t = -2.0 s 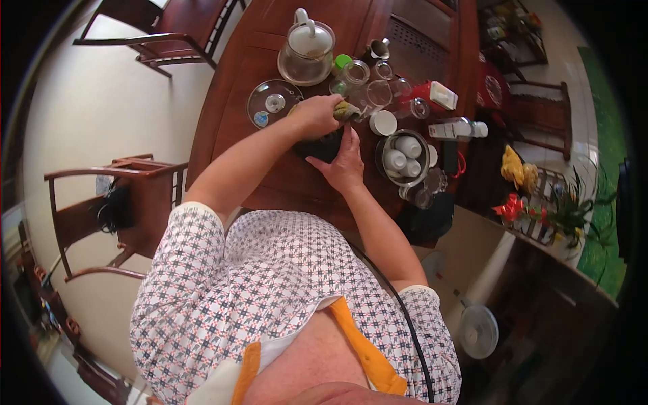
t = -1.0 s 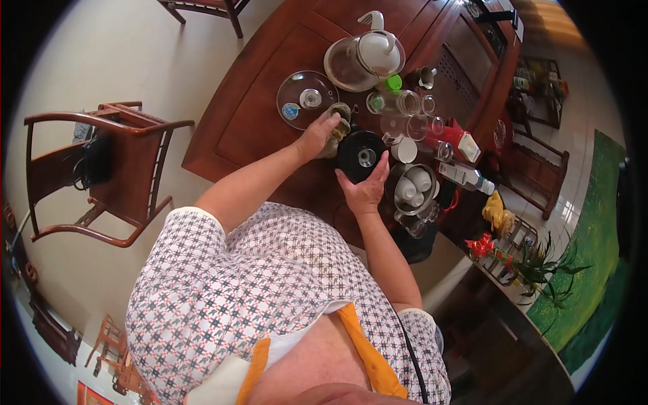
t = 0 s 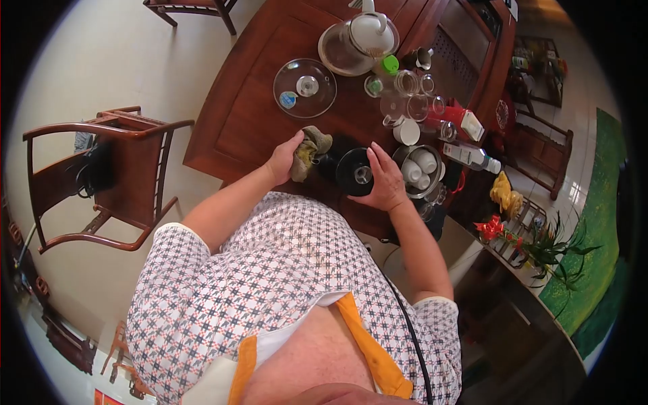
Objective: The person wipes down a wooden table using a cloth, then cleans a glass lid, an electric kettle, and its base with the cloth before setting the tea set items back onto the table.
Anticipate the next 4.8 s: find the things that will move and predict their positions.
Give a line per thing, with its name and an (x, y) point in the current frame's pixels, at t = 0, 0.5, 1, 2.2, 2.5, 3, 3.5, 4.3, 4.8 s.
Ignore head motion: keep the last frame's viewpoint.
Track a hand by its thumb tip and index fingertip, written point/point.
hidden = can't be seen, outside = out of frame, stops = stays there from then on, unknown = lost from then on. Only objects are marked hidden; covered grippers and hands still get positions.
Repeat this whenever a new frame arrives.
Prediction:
yellow-green cloth: (309, 152) (323, 150) (323, 139) (356, 138) (339, 141) (319, 151) (315, 133) (315, 160) (324, 155)
black electric kettle: (350, 169) (351, 171) (350, 168) (356, 171) (353, 169) (351, 168) (352, 159) (357, 157) (360, 156)
left hand: (301, 130)/(320, 135) (341, 126)/(346, 134) (325, 120)/(336, 131) (353, 154)/(363, 130) (324, 162)/(341, 141) (308, 173)/(325, 157) (316, 149)/(324, 129) (329, 178)/(330, 162) (324, 169)/(333, 148)
right hand: (354, 195)/(370, 148) (353, 194)/(368, 148) (349, 191)/(372, 147) (340, 185)/(377, 148) (339, 185)/(376, 148) (339, 187)/(374, 148) (335, 178)/(383, 145) (351, 189)/(363, 180) (351, 191)/(370, 173)

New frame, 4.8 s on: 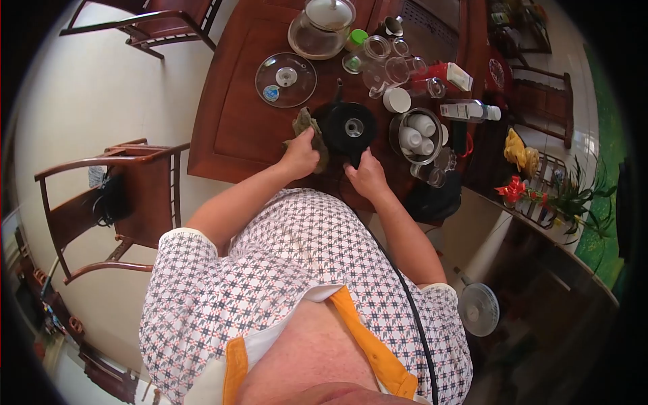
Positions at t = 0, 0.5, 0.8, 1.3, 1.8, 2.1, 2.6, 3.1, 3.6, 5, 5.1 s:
yellow-green cloth: (311, 135) (324, 120) (314, 152) (403, 155) (378, 143) (376, 112) (355, 123) (352, 151) (348, 107) (325, 134) (325, 134)
black electric kettle: (347, 128) (349, 126) (354, 125) (354, 125) (365, 127) (350, 125) (343, 129) (344, 120) (335, 135) (350, 108) (346, 108)
left hand: (314, 148)/(318, 127) (317, 161)/(333, 138) (300, 163)/(318, 140) (368, 179)/(388, 164) (356, 146)/(359, 91) (348, 147)/(353, 96) (333, 139)/(318, 88) (345, 125)/(309, 84) (340, 132)/(311, 78) (348, 132)/(338, 69) (347, 132)/(331, 68)
right hand: (346, 165)/(363, 144) (338, 167)/(358, 142) (363, 174)/(365, 156) (408, 155)/(401, 145) (383, 136)/(379, 134) (373, 125)/(374, 110) (364, 106)/(341, 104) (353, 119)/(335, 115) (347, 134)/(362, 102) (325, 167)/(330, 159) (320, 167)/(327, 157)

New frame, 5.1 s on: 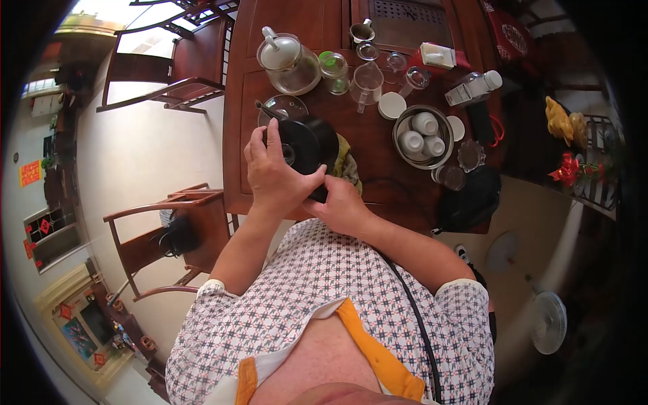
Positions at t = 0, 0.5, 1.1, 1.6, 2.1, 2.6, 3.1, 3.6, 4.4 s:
black electric kettle: (308, 146) (275, 126) outside (441, 5) (441, 17) stops
glass kettle with white lid and handle: (290, 63) (290, 63) (290, 63) (290, 63) (290, 63) (290, 63) (290, 63) (280, 64) outside
left hand: (317, 167)/(273, 119) (316, 153)/(237, 92) (258, 135)/(234, 106) (265, 286)/(252, 285) (267, 254)/(256, 250) (274, 234)/(263, 227) (234, 60)/(229, 39) (241, 51)/(244, 46) outside
right hand: (301, 204)/(315, 191) (318, 183)/(327, 166) outside (466, 26)/(463, 22) (463, 38)/(459, 33) (479, 27)/(484, 20) (429, 156)/(430, 154) (388, 216)/(391, 214) (372, 230)/(375, 229)

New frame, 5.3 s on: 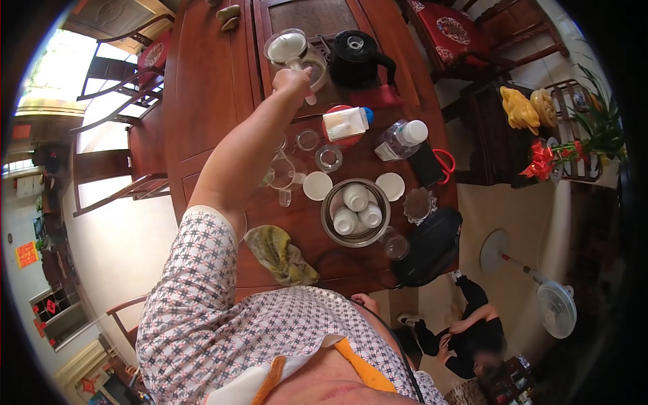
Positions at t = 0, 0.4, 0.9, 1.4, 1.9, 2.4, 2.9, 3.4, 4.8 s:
yellow-green cloth: (279, 255) (279, 255) (279, 255) (279, 255) (279, 255) (279, 255) (274, 264) (256, 270) (252, 271)
glass kettle with white lid and handle: (297, 59) (303, 63) (304, 67) (309, 74) stops
round glass lid with blue sticker: (225, 221) (225, 221) (225, 221) (225, 221) (225, 221) (225, 221) (225, 221) (227, 221) (239, 279)
left hand: (313, 70)/(300, 83) (324, 77)/(317, 96) (331, 78)/(330, 91) (328, 78)/(329, 80) (184, 212)/(183, 210) (213, 262)/(199, 250) (216, 274)/(204, 261) (227, 236)/(211, 218) (231, 294)/(222, 281)
right hand: (349, 300)/(352, 297) (348, 299)/(351, 295) (347, 302)/(349, 299) (348, 299)/(349, 297) (349, 295)/(350, 292) (293, 272)/(289, 255) (278, 282)/(278, 272) (255, 282)/(257, 275) (240, 270)/(239, 257)

